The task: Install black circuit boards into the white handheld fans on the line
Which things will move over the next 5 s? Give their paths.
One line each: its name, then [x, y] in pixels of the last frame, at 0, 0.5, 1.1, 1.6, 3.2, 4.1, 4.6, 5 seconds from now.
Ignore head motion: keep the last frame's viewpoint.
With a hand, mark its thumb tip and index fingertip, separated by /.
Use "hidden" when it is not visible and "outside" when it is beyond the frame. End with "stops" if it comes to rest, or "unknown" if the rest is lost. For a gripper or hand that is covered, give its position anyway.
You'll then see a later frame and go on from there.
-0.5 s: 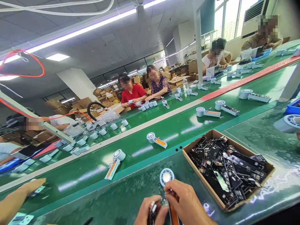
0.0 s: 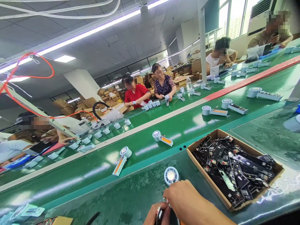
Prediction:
white handheld fan with orange battery: [172, 182] [175, 192] [174, 190] [174, 190] [172, 185] [174, 193] [172, 184] [170, 183]
black circuit board: hidden hidden [158, 202] [161, 205] [162, 211] [165, 206] [164, 212] [165, 213]
right hand: [174, 203]/[172, 207] [174, 193]/[174, 199] [173, 193]/[170, 200] [175, 191]/[173, 198] [172, 194]/[171, 203] [176, 187]/[172, 191] [173, 198]/[166, 196] [166, 195]/[166, 205]

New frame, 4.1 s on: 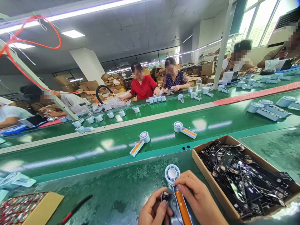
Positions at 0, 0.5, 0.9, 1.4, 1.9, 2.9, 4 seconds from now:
white handheld fan with orange battery: [177, 191] [174, 181] [173, 180] [174, 180] [174, 181] [173, 181] [176, 188]
black circuit board: [164, 202] [164, 208] [164, 209] [165, 200] [165, 201] [166, 202] [165, 197]
left hand: [166, 199]/[167, 190] [164, 198]/[165, 196] [165, 195]/[166, 201] [165, 199]/[167, 189] [166, 200]/[167, 187] [168, 196]/[170, 185] [166, 196]/[166, 184]
right hand: [180, 186]/[174, 188] [173, 195]/[168, 193] [169, 192]/[167, 201] [174, 193]/[170, 200] [173, 194]/[173, 205] [176, 188]/[172, 196] [177, 188]/[173, 192]

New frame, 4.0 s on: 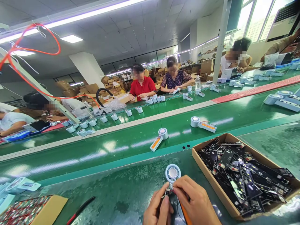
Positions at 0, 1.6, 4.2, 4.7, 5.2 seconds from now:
white handheld fan with orange battery: [176, 187] [177, 188] hidden [183, 191] [184, 190]
black circuit board: [166, 197] [169, 205] hidden [197, 192] [195, 194]
left hand: [167, 196]/[167, 184] [167, 198]/[162, 174] unknown
right hand: [177, 187]/[173, 192] [178, 197]/[165, 197] unknown

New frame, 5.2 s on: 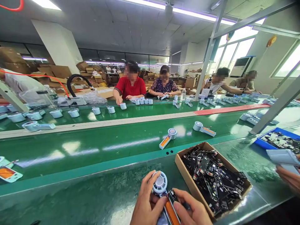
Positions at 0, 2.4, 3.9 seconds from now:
black circuit board: [175, 201] [170, 201] [174, 215]
left hand: [162, 196]/[160, 175] [152, 193]/[157, 178] [155, 198]/[157, 177]
right hand: [174, 202]/[169, 193] [178, 205]/[169, 195] [179, 212]/[168, 204]

